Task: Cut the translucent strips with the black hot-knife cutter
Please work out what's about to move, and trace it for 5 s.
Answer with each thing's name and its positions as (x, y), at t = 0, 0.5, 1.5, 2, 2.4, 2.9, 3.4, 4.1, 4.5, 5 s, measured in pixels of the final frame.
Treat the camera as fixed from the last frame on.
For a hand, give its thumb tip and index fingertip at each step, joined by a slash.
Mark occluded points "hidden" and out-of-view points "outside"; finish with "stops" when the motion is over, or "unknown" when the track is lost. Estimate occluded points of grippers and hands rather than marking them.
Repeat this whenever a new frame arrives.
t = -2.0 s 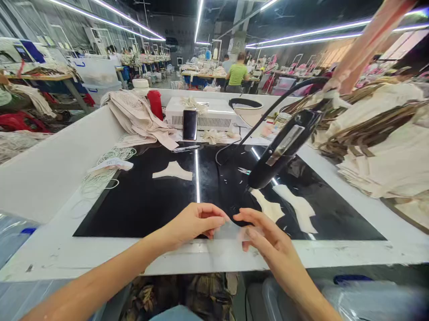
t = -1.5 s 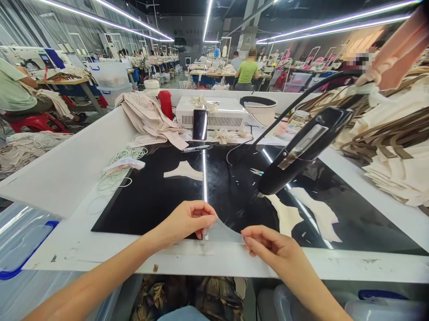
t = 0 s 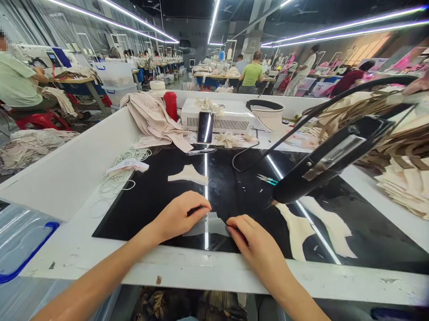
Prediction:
translucent curved strip: (211, 226) (217, 222) (215, 218) (214, 218) (214, 218) (213, 217) (214, 218) (212, 218) (213, 218) (208, 218)
translucent curved strip: hidden hidden hidden hidden (323, 218) (324, 218) (320, 215) (320, 216) (331, 220) (339, 224)
left hand: (209, 207)/(212, 210) (205, 222)/(215, 218) (204, 216)/(211, 212) (202, 215)/(209, 211) (203, 215)/(209, 211) (203, 215)/(208, 210) (204, 214)/(210, 211) (203, 214)/(209, 210) (203, 214)/(209, 209) (332, 234)/(330, 224)
right hand: (232, 226)/(227, 230) (307, 221)/(299, 219) (313, 212)/(312, 217) (318, 210)/(313, 217) (330, 205)/(325, 213) (328, 203)/(324, 210) (325, 201)/(317, 204) (318, 200)/(319, 204) (347, 206)/(340, 212) (356, 218)/(339, 219)

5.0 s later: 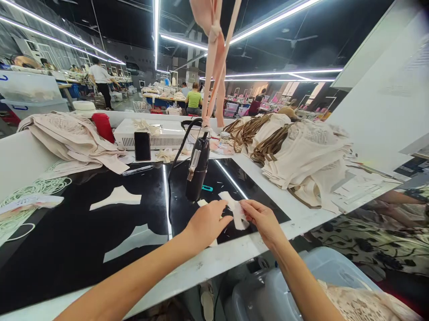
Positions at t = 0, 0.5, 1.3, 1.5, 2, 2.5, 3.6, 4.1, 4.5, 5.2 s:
translucent curved strip: (236, 210) (242, 214) (244, 214) (245, 213) (289, 207) (249, 235) (146, 262) (100, 285) (95, 296) (123, 272)
folded translucent strip: hidden hidden hidden hidden (236, 204) (163, 198) (173, 202) stops
left hand: (230, 218)/(230, 211) (234, 205)/(239, 211) (237, 204)/(241, 208) (236, 203)/(239, 208) (230, 199)/(236, 200) (152, 186)/(153, 188) (122, 246)/(136, 237) outside/(123, 278) (86, 290)/(94, 286) (96, 266)/(82, 290)
right hand: (240, 202)/(238, 205) (255, 200)/(248, 201) (251, 206)/(246, 208) (252, 206)/(248, 208) (302, 203)/(303, 206) (239, 227)/(239, 226) (145, 258)/(153, 264) unknown

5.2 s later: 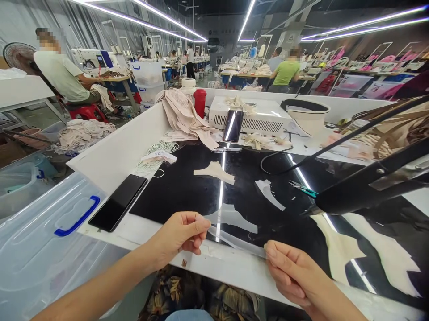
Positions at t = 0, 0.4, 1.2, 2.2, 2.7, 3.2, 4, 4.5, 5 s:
black hot-knife cutter: (379, 183) (379, 183) (379, 183) (379, 183) (379, 183) (379, 183) (379, 183) (379, 183) (356, 177)
translucent curved strip: (229, 217) (229, 217) (229, 217) (229, 217) (229, 214) (228, 214) (231, 209) (234, 213) (242, 226)
translucent curved strip: (235, 242) (235, 256) (239, 236) (233, 215) (229, 216) (228, 216) (232, 210) (234, 214) (242, 226)
left hand: (217, 224)/(202, 236) (214, 220)/(204, 232) (228, 227)/(227, 229) (222, 212)/(219, 216) (221, 213)/(217, 219) (220, 212)/(216, 218) (236, 222)/(236, 215) (240, 228)/(236, 217) (243, 240)/(236, 225)
right hand: (263, 241)/(282, 275) (259, 267)/(273, 291) (245, 230)/(248, 248) (245, 217)/(238, 216) (242, 218)/(235, 217) (242, 218)/(235, 219) (243, 217)/(237, 223) (249, 223)/(242, 220) unknown

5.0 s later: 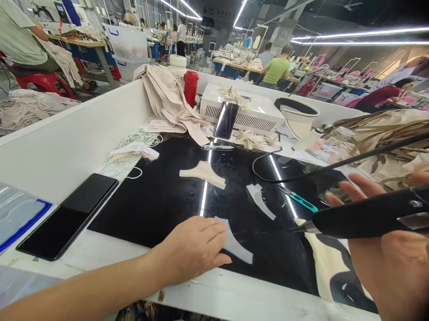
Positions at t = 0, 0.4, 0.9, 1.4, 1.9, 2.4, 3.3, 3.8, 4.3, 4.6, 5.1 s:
black hot-knife cutter: (353, 201) (345, 191) (320, 188) (333, 183) (325, 181) (323, 176) outside (426, 244) (428, 257) (381, 245) (300, 207)
translucent curved strip: (231, 241) (232, 241) (234, 243) (232, 241) (232, 241) (231, 241) (230, 240) (230, 240) (230, 241) (222, 236) (219, 237)
translucent curved strip: (232, 242) (231, 241) (233, 242) (233, 241) (232, 241) (232, 241) (234, 243) (233, 243) (233, 244) (224, 241) (217, 240)
left hand: (233, 261)/(225, 240) (234, 262)/(224, 241) (234, 263)/(225, 240) (232, 261)/(223, 241) (231, 259)/(223, 240) (231, 258)/(224, 241) (228, 256)/(227, 241) (227, 255)/(226, 240) (227, 257)/(228, 241) (208, 235)/(214, 226) (189, 245)/(190, 236)

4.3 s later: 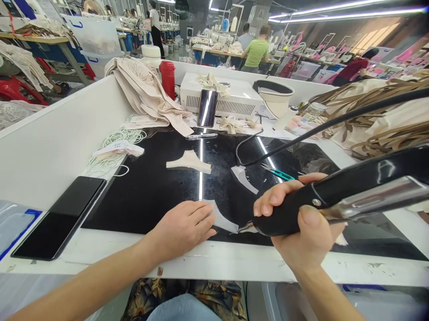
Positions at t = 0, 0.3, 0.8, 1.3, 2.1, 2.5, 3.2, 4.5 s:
black hot-knife cutter: (349, 192) (315, 192) (242, 174) (234, 171) (233, 173) (232, 176) (224, 185) (269, 192)
translucent curved strip: (219, 218) (209, 216) (205, 218) (204, 222) (201, 223) (200, 224) (196, 225) (203, 221)
translucent curved strip: (220, 219) (209, 217) (206, 219) (205, 222) (202, 223) (200, 223) (196, 225) (204, 221)
left hand: (216, 231)/(216, 218) (195, 214)/(201, 206) (182, 227)/(181, 220) (183, 226)/(182, 224) (180, 228)/(181, 225) (174, 235)/(180, 228) (173, 235)/(178, 228) (176, 229)/(181, 225)
right hand: (301, 205)/(304, 179) (285, 197)/(296, 170) (206, 185)/(228, 159) (198, 185)/(218, 161) (194, 191)/(212, 165) (195, 191)/(213, 165) (190, 197)/(211, 169) (231, 190)/(249, 169)

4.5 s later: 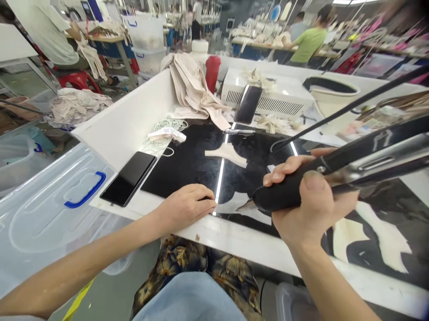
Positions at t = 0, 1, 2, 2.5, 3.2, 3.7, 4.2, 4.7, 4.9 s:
black hot-knife cutter: (342, 174) (352, 148) (337, 158) (349, 157) (381, 152) (370, 157) (363, 165) (363, 182) (376, 179)
left hand: (213, 206)/(216, 204) (232, 214)/(247, 194) (231, 224)/(249, 195) (230, 220)/(240, 203) (240, 204)/(245, 188) (241, 227)/(250, 196) (242, 226)/(252, 197) (243, 226)/(253, 197) (243, 216)/(250, 196)
right hand: (298, 168)/(316, 155) (295, 153)/(312, 143) (290, 168)/(302, 153) (311, 165)/(321, 149) (317, 161)/(335, 147) (303, 164)/(323, 151) (307, 172)/(322, 158) (315, 187)/(328, 169) (322, 183)/(338, 166)

